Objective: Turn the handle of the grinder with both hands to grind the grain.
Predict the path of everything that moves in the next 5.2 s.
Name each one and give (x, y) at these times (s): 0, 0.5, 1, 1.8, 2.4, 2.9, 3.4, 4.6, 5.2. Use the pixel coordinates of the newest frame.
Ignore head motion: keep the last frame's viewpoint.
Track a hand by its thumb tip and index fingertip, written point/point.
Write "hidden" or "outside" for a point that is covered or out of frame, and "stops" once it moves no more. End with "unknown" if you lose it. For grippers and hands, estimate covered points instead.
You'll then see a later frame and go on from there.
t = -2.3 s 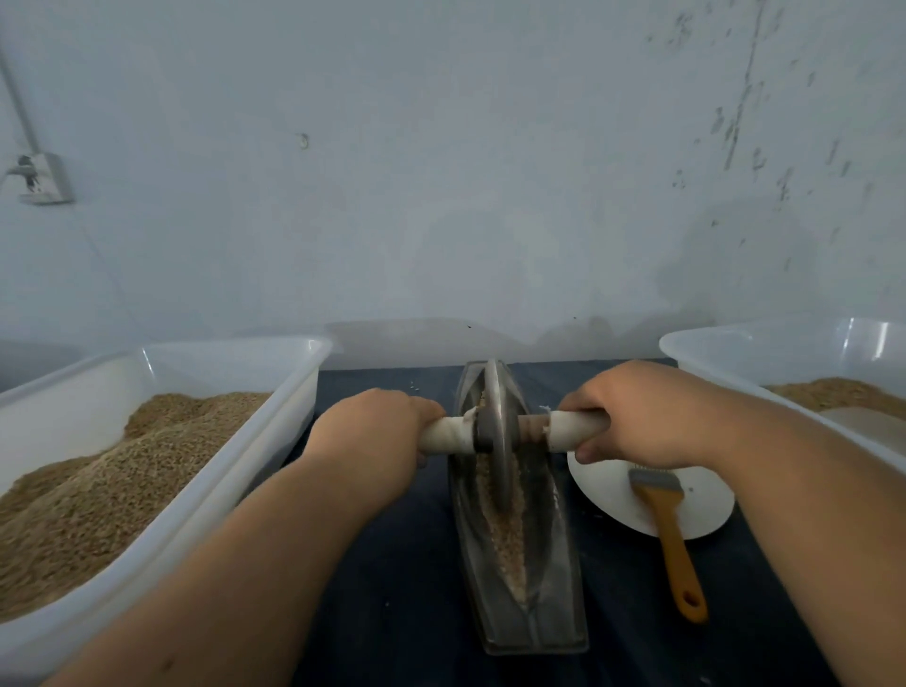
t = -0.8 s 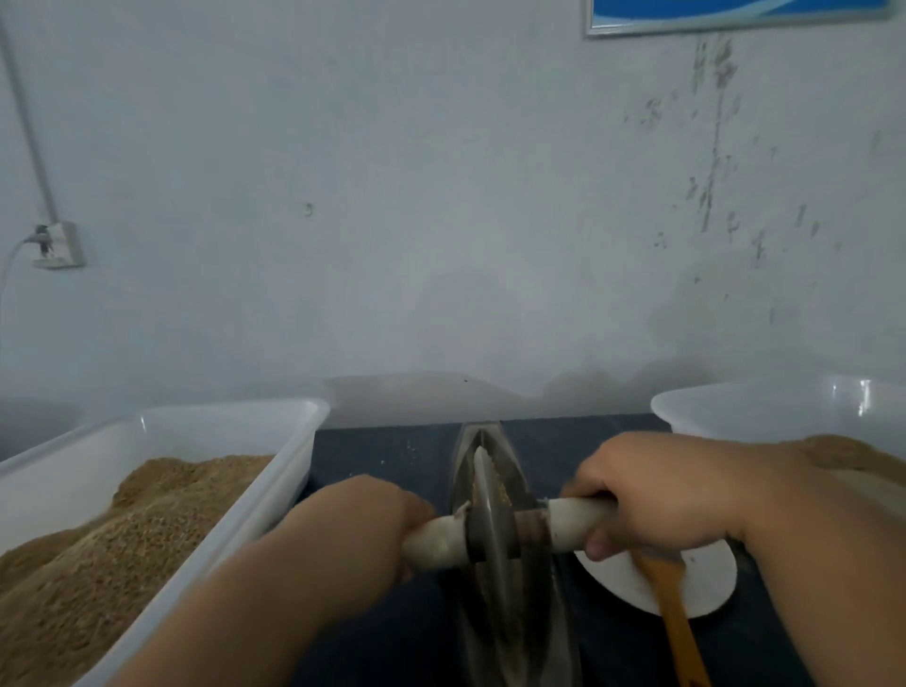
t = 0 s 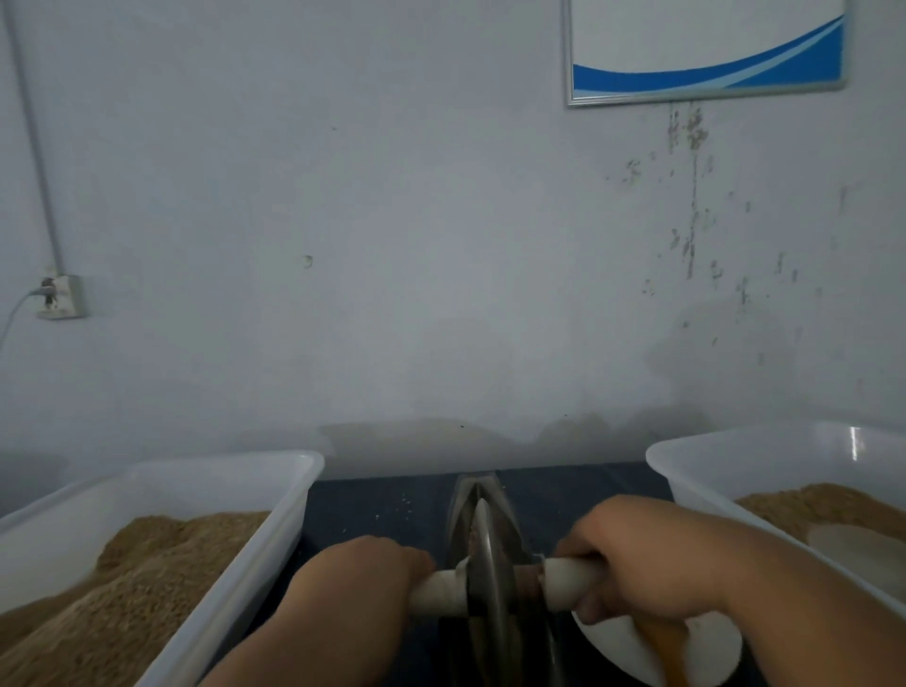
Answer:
metal grinding wheel with white-wrapped handles: (495, 588) (491, 571) (494, 567) (489, 561) (496, 623) (483, 547) (493, 628) (492, 587) (495, 598)
left hand: (399, 608)/(423, 578) (416, 609)/(429, 562) (422, 577)/(426, 555) (408, 591)/(440, 541) (393, 624)/(404, 598) (406, 567)/(441, 494) (396, 644)/(415, 615) (410, 611)/(430, 597) (402, 620)/(421, 597)
right hand: (575, 618)/(549, 576) (567, 600)/(533, 558) (551, 587)/(533, 551) (552, 585)/(516, 528) (589, 662)/(554, 610) (537, 563)/(516, 499) (588, 670)/(569, 624) (566, 615)/(544, 586) (576, 632)/(553, 594)

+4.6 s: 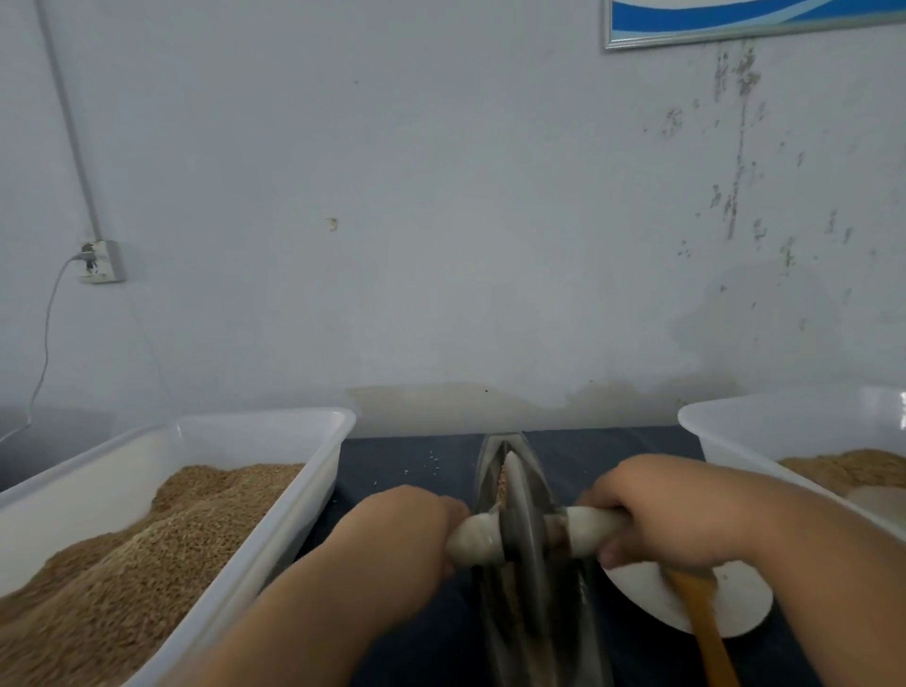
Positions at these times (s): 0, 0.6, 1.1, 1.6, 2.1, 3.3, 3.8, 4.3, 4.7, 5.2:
metal grinding wheel with white-wrapped handles: (522, 533) (526, 542) (515, 500) (536, 557) (516, 489) (511, 478) (542, 565) (516, 483) (537, 551) (516, 493)
left hand: (444, 552)/(462, 540) (436, 559)/(454, 539) (436, 517)/(466, 447) (447, 566)/(464, 549) (433, 503)/(456, 428) (421, 502)/(442, 424) (471, 566)/(466, 554) (455, 494)/(463, 457) (462, 555)/(469, 529) (457, 503)/(467, 479)
right hand: (596, 560)/(574, 534) (606, 575)/(583, 541) (582, 514)/(552, 459) (627, 596)/(621, 574) (579, 495)/(553, 438) (589, 479)/(574, 425) (650, 609)/(648, 589) (588, 485)/(566, 431) (637, 600)/(646, 578) (592, 501)/(562, 452)

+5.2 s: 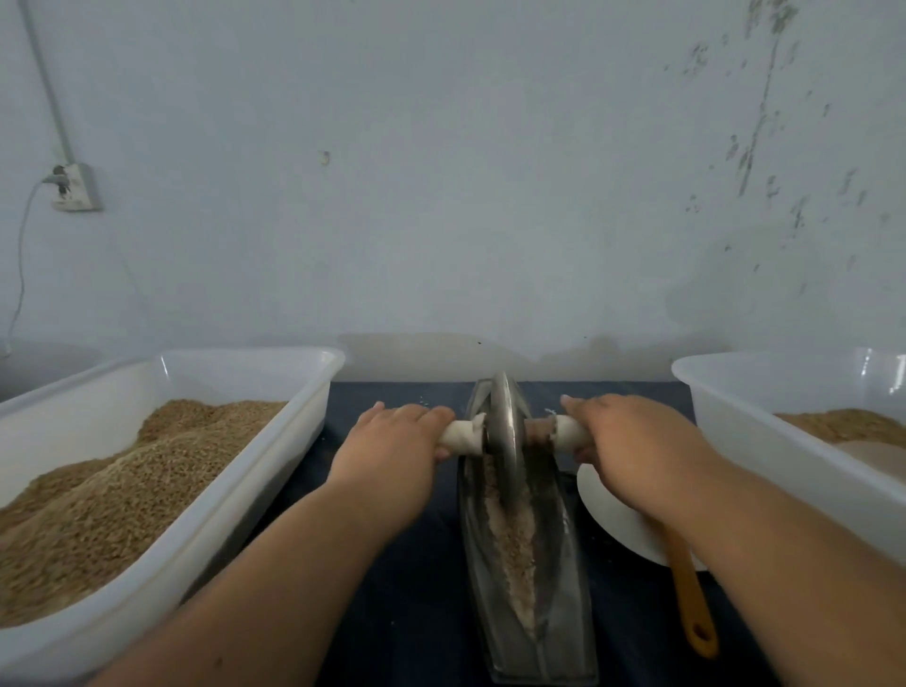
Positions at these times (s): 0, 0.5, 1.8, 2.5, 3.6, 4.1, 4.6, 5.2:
metal grinding wheel with white-wrapped handles: (505, 433) (525, 504) (512, 449) (519, 506) (511, 484) (511, 458) (512, 473) (512, 482)
left hand: (445, 440)/(456, 419) (444, 507)/(450, 491) (441, 458)/(464, 426) (439, 527)/(435, 509) (446, 501)/(443, 496) (450, 466)/(459, 456) (446, 486)/(453, 476) (443, 496)/(448, 488)
right hand: (580, 444)/(554, 396) (622, 558)/(652, 522) (580, 467)/(572, 451) (606, 546)/(622, 517) (588, 511)/(595, 494) (575, 490)/(579, 469) (586, 497)/(599, 483) (588, 517)/(603, 494)

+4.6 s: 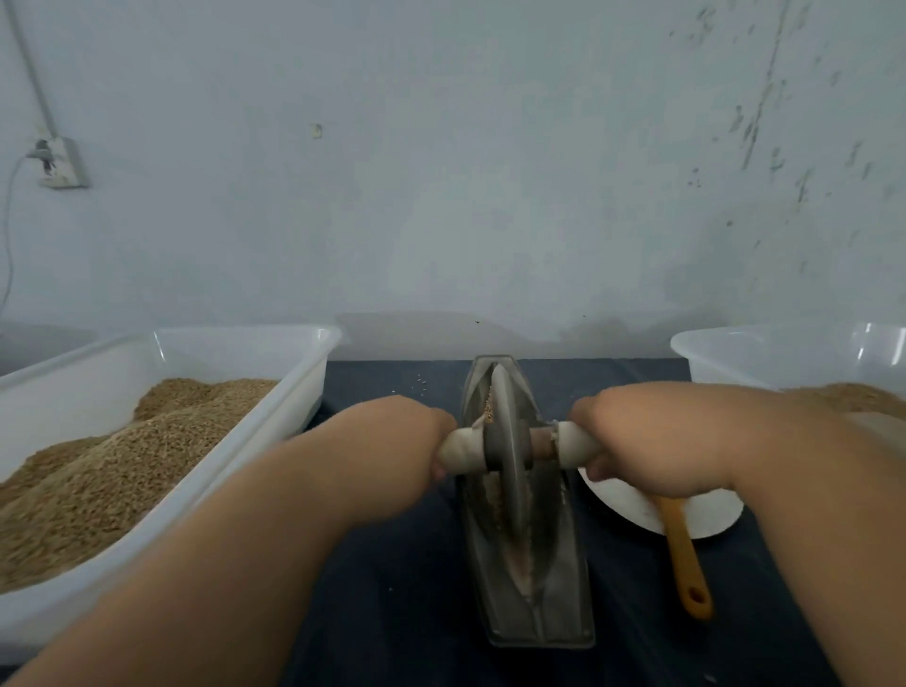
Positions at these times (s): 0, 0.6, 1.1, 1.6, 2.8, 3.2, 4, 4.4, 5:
metal grinding wheel with white-wrapped handles: (510, 445) (509, 453) (506, 425) (503, 426) (496, 388) (509, 373) (508, 404) (503, 394) (517, 412)
left hand: (443, 458)/(450, 448) (440, 467)/(446, 460) (440, 436)/(452, 419) (441, 445)/(449, 423) (424, 405)/(426, 352) (426, 389)/(430, 349) (426, 408)/(434, 354) (427, 401)/(434, 348) (432, 417)/(453, 365)
right hand: (583, 467)/(596, 454) (586, 487)/(601, 464) (577, 438)/(579, 430) (577, 446)/(578, 426) (573, 396)/(570, 367) (589, 396)/(589, 363) (575, 417)/(562, 385) (573, 408)/(560, 376) (597, 432)/(578, 406)

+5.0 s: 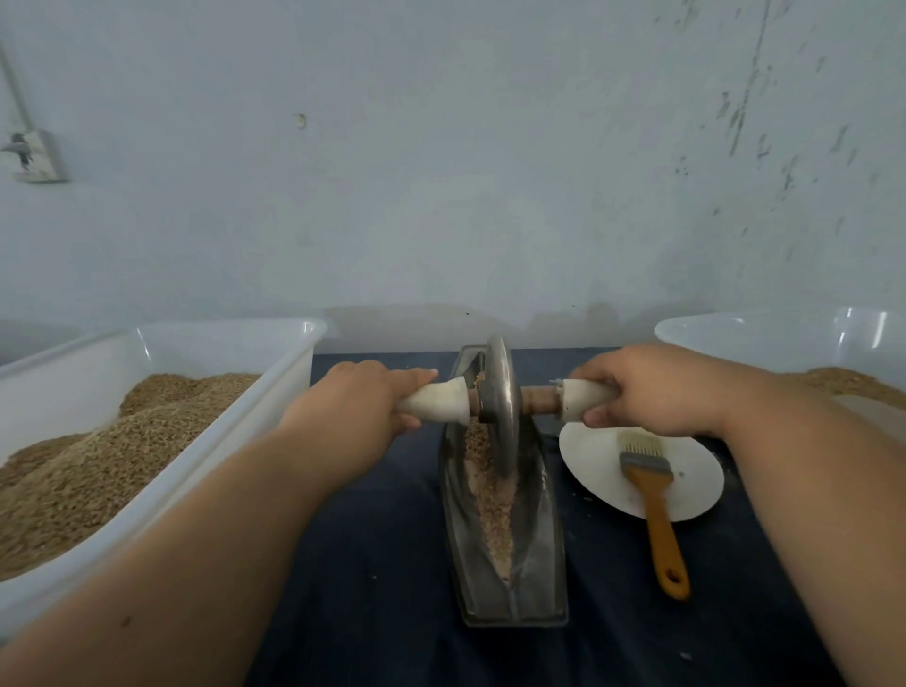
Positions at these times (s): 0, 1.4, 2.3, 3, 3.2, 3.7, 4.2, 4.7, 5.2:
metal grinding wheel with white-wrapped handles: (501, 401) (492, 389) (485, 410) (490, 430) (490, 444) (489, 396) (491, 450) (477, 392) (493, 445)
left hand: (416, 408)/(437, 356) (415, 392)/(422, 338) (401, 424)/(420, 376) (402, 452)/(402, 433) (393, 475)/(385, 454) (414, 409)/(420, 367) (400, 478)/(385, 462) (412, 413)/(413, 385) (406, 469)/(392, 454)
right hand: (580, 420)/(562, 394) (562, 407)/(548, 366) (566, 427)/(542, 389) (581, 463)/(580, 442) (587, 470)/(578, 452) (559, 412)/(549, 379) (588, 479)/(592, 462) (553, 401)/(547, 363) (586, 471)/(591, 452)

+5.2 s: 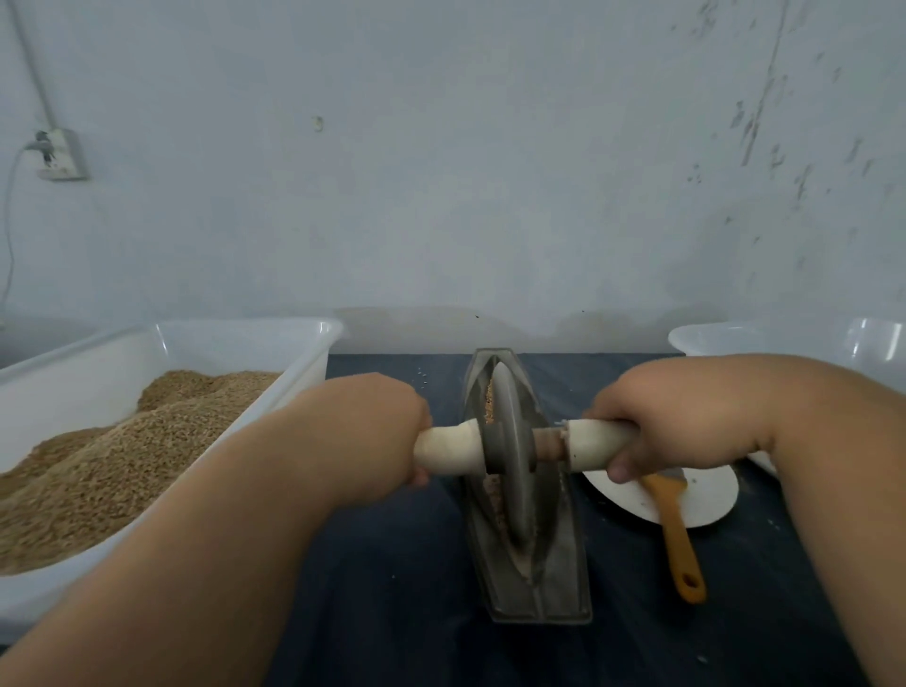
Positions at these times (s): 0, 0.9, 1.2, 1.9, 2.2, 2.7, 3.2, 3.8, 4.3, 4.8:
metal grinding wheel with white-wrapped handles: (511, 446) (507, 447) (510, 431) (502, 436) (504, 433) (507, 418) (517, 431) (502, 420) (507, 435) (498, 394)
left hand: (425, 469)/(411, 453) (429, 467)/(420, 436) (437, 440)/(436, 417) (434, 450)/(432, 426) (434, 444)/(431, 431) (453, 427)/(440, 398) (455, 440)/(442, 419) (446, 442)/(434, 405) (444, 461)/(449, 419) (435, 408)/(435, 358)
right hand: (603, 474)/(607, 456) (610, 490)/(625, 465) (596, 458)/(601, 439) (598, 471)/(605, 453) (596, 458)/(600, 446) (582, 444)/(586, 420) (593, 470)/(606, 447) (588, 444)/(586, 421) (602, 475)/(589, 447) (583, 415)/(591, 387)

